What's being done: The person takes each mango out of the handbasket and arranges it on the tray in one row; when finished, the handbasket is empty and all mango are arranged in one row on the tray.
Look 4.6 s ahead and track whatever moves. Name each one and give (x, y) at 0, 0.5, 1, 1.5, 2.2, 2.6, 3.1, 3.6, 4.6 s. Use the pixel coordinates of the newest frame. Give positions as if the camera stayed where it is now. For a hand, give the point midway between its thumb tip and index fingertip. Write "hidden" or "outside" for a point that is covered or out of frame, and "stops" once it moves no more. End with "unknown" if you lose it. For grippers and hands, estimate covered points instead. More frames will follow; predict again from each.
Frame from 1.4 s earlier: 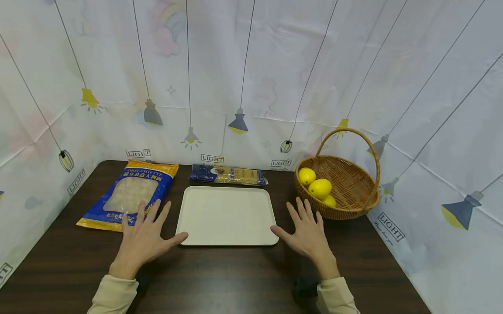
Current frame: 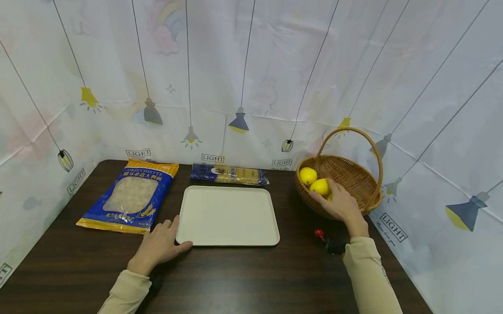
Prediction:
yellow mango: (320, 187) (320, 187) (319, 187) (322, 183) (304, 177) (276, 183) (246, 195) (216, 200) (191, 198)
right hand: (327, 183) (326, 181) (325, 182) (329, 177) (310, 173) (282, 180) (251, 191) (223, 197) (198, 197)

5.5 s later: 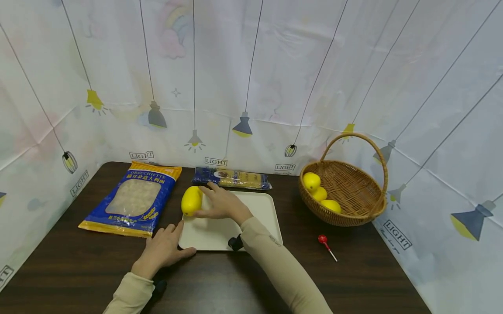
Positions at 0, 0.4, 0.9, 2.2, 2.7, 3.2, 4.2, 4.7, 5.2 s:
yellow mango: (311, 181) (311, 181) (311, 181) (310, 179) (312, 179) (312, 179) (313, 177) (316, 171) (312, 166)
right hand: (207, 199) (223, 196) (248, 191) (310, 171) (316, 173) (315, 175) (319, 172) (323, 164) (318, 161)

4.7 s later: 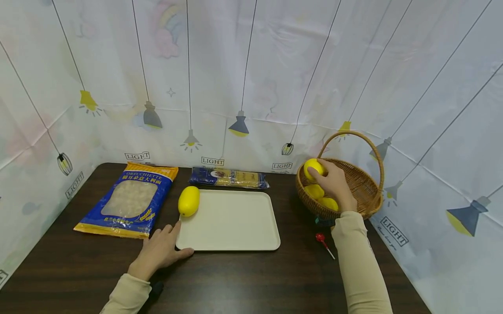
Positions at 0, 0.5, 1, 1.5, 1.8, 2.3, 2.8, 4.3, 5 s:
yellow mango: (313, 169) (308, 164) (290, 164) (272, 170) (263, 175) (240, 184) (221, 193) (213, 202) (214, 204)
right hand: (319, 163) (315, 159) (296, 161) (279, 167) (269, 172) (247, 181) (228, 190) (220, 196) (240, 189)

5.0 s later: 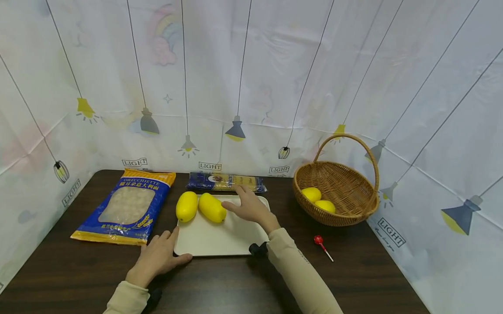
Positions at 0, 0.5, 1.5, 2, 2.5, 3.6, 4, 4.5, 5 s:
yellow mango: (325, 207) (325, 207) (325, 207) (325, 207) (325, 207) (321, 204) (321, 204) (321, 200) (325, 196)
right hand: (237, 193) (254, 186) (303, 177) (319, 181) (325, 188) (324, 200) (325, 200) (325, 196) (328, 189)

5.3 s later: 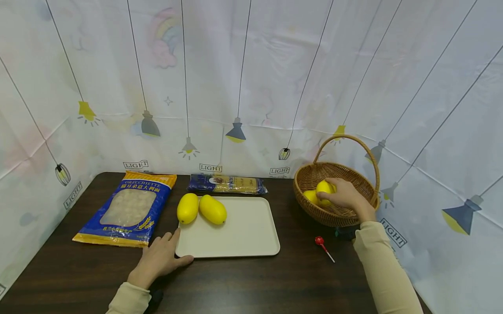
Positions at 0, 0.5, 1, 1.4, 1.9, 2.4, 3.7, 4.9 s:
yellow mango: (324, 192) (312, 179) (286, 181) (263, 190) (245, 202) (236, 207) (231, 206) (231, 207)
right hand: (327, 185) (316, 175) (292, 178) (269, 187) (250, 199) (241, 204) (237, 203) (283, 179)

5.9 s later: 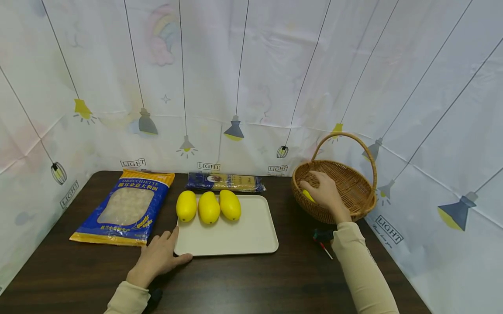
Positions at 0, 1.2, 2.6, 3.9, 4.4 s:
yellow mango: (310, 195) (311, 195) (314, 188) (278, 179) (259, 192)
right hand: (312, 176) (317, 185) (318, 184) (284, 179) (264, 193)

